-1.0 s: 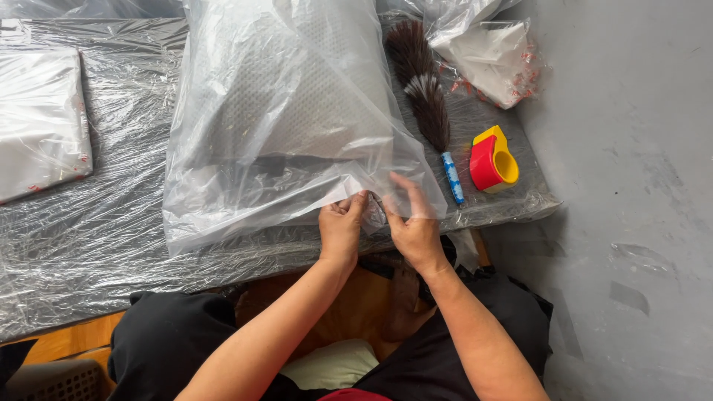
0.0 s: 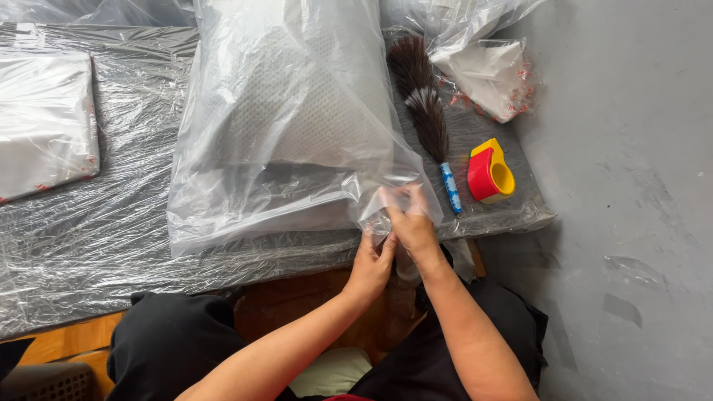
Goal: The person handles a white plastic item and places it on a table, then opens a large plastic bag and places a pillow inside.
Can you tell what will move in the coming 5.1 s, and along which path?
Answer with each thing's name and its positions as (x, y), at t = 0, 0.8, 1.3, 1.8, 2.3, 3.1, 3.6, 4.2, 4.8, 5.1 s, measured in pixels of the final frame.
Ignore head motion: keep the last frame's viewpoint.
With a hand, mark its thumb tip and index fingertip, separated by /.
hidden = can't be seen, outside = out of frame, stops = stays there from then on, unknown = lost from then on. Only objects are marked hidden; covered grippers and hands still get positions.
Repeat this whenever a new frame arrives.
large translucent plastic bag: (292, 128) (304, 114) (304, 111) (294, 113) (292, 115) (286, 116) (285, 121) (289, 127) (291, 129) (295, 133)
vacuum hose nozzle: (401, 256) (396, 260) (387, 261) (378, 263) (379, 262) (370, 261) (371, 259) (381, 251) (387, 250) (392, 249)
left hand: (401, 225)/(393, 218) (382, 219)/(372, 205) (373, 213)/(376, 209) (361, 206)/(363, 214) (374, 212)/(365, 204) (366, 224)/(370, 218) (372, 219)/(365, 203) (354, 262)/(352, 248) (286, 245)/(288, 239) (229, 247)/(253, 242)
right hand: (379, 195)/(394, 195) (370, 183)/(370, 177) (371, 190)/(371, 184) (362, 201)/(370, 191) (402, 198)/(385, 204) (472, 182)/(444, 212) (361, 180)/(350, 194) (353, 206)/(356, 195) (357, 204)/(359, 192) (362, 207)/(364, 194)

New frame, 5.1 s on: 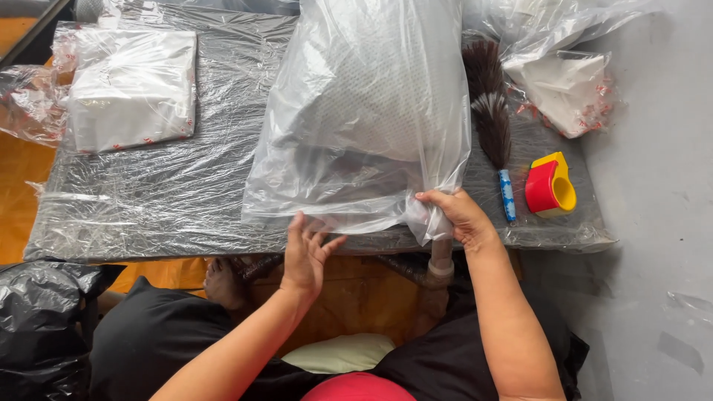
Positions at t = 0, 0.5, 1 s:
left hand: (298, 212)/(315, 213) (259, 210)/(290, 223) (252, 186)/(222, 192)
right hand: (418, 199)/(420, 187) (424, 183)/(426, 180) (425, 183)/(429, 180)

